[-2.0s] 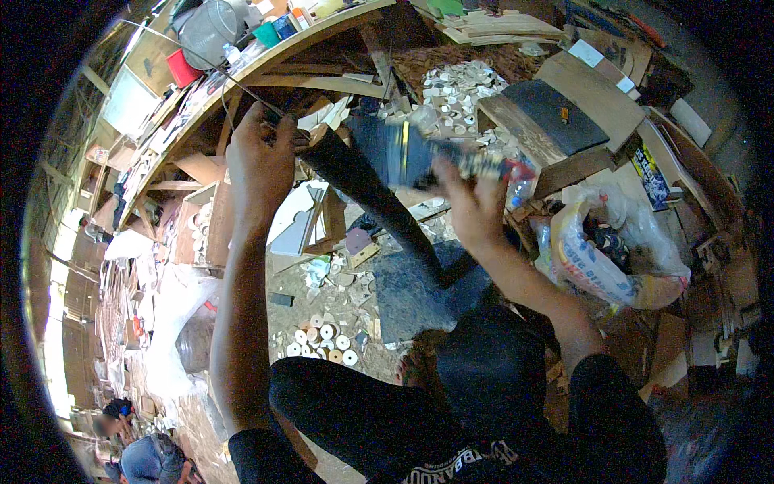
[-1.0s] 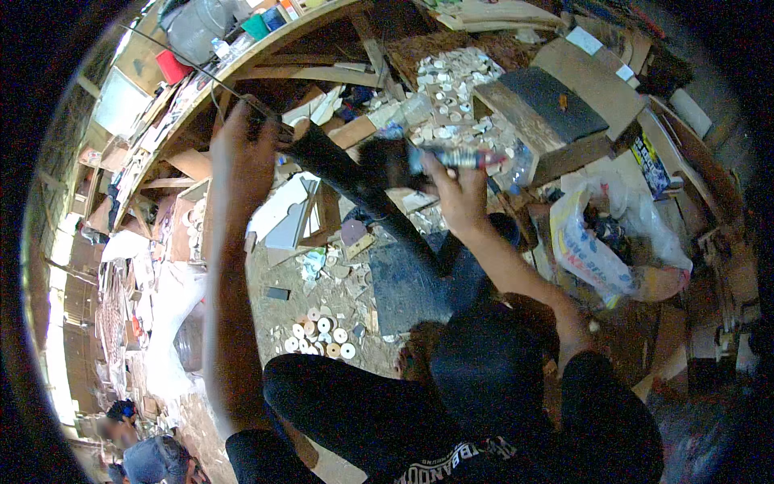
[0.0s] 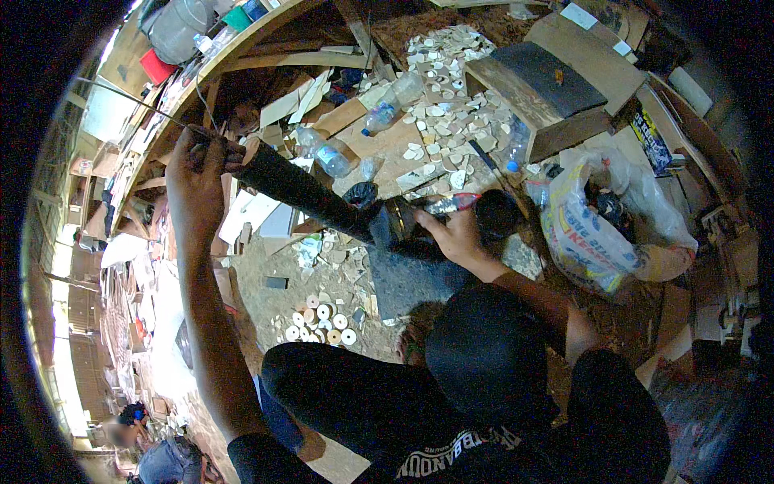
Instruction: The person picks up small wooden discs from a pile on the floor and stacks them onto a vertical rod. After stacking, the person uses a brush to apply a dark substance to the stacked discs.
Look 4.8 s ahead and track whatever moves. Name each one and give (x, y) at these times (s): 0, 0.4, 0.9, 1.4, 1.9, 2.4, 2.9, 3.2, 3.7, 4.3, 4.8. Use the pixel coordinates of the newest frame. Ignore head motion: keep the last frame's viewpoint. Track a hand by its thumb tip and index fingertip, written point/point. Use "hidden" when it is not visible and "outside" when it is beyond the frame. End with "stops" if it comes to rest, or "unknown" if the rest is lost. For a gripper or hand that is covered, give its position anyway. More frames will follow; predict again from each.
metal rod with stack of black-painted wooden discs: (300, 189) (296, 192) (304, 194) (327, 179) (338, 171) (342, 182) (355, 179) (354, 175) (352, 174) (342, 176) (354, 179)
wide paintbrush with red-tipped handle: (421, 215) (415, 203) (426, 168) (402, 127) (418, 88) (450, 123) (443, 105) (462, 143) (451, 157) (459, 213) (433, 111)
left hand: (220, 141)/(220, 127) (210, 153)/(213, 154) (210, 160)/(213, 154) (235, 105)/(238, 106) (252, 65)/(257, 69) (264, 53)/(260, 60) (279, 47)/(266, 41) (283, 43)/(267, 40) (292, 35)/(276, 31) (282, 46)/(270, 33) (250, 59)/(245, 68)
right hand: (415, 206)/(419, 198) (411, 200)/(412, 190) (424, 172)/(426, 167) (403, 128)/(405, 126) (422, 91)/(425, 92) (447, 105)/(454, 97) (445, 108)/(445, 98) (462, 132)/(463, 120) (446, 142)/(459, 127) (458, 209)/(473, 192) (443, 126)/(445, 109)

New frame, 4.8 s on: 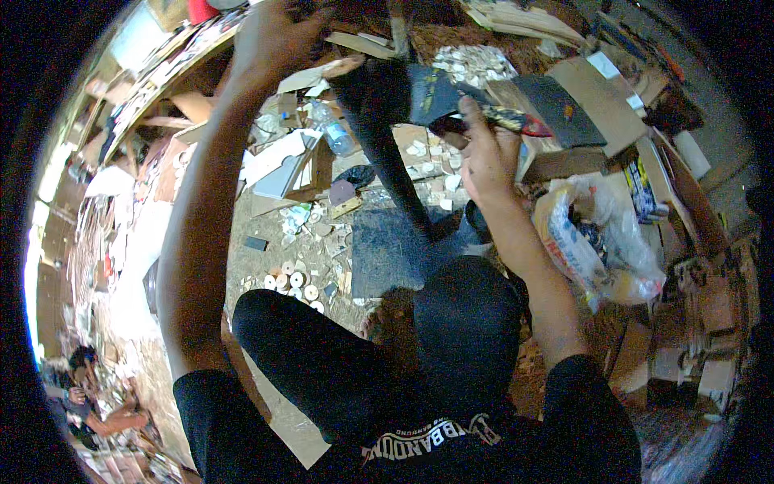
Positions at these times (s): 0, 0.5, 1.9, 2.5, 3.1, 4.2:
metal rod with stack of black-painted wooden discs: (377, 143) (362, 130) (393, 138) (389, 140) (395, 123) (381, 122)
wide paintbrush with red-tipped handle: (457, 106) (447, 200) (462, 26) (447, 20) (422, 13) (462, 103)
left hand: (326, 15)/(317, 21) (315, 22)/(304, 32) (365, 13)/(360, 11) (366, 12)/(361, 7) (346, 9)/(340, 11) (321, 18)/(323, 13)
right hand: (463, 121)/(467, 108) (448, 192)/(454, 192) (459, 11)/(468, 27) outside/(467, 19) outside/(445, 3) (461, 97)/(459, 103)

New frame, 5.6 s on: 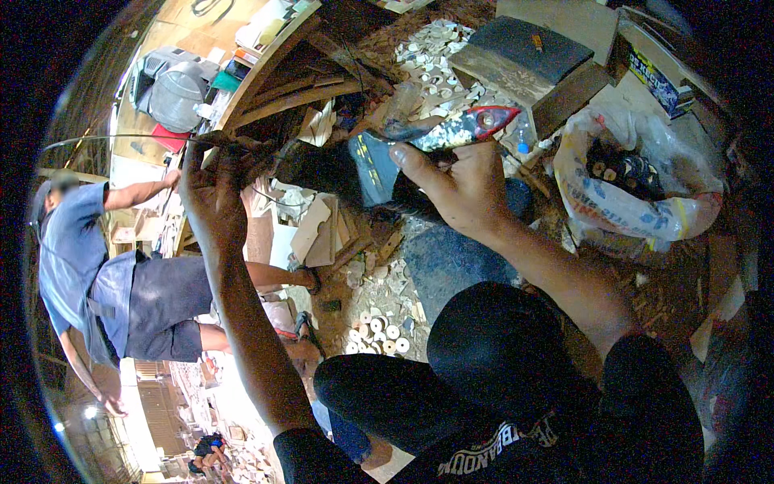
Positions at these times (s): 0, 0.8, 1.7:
metal rod with stack of black-painted wooden discs: (324, 172) (318, 163) (355, 193)
wide paintbrush with red-tipped handle: (405, 151) (411, 149) (513, 180)
left hand: (229, 149)/(228, 137) (234, 145)/(232, 134) (220, 161)/(216, 153)
right hand: (392, 144)/(396, 131) (400, 150)/(407, 143) (518, 175)/(523, 171)

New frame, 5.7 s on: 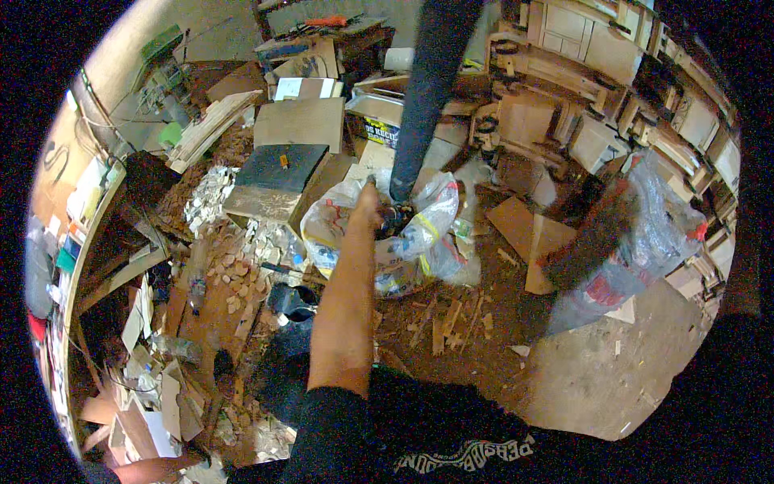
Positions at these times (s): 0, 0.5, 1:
metal rod with stack of black-painted wooden discs: (429, 85) (409, 111) (364, 177)
left hand: (373, 170)/(389, 181) (298, 146)/(303, 140) (352, 70)/(351, 63)

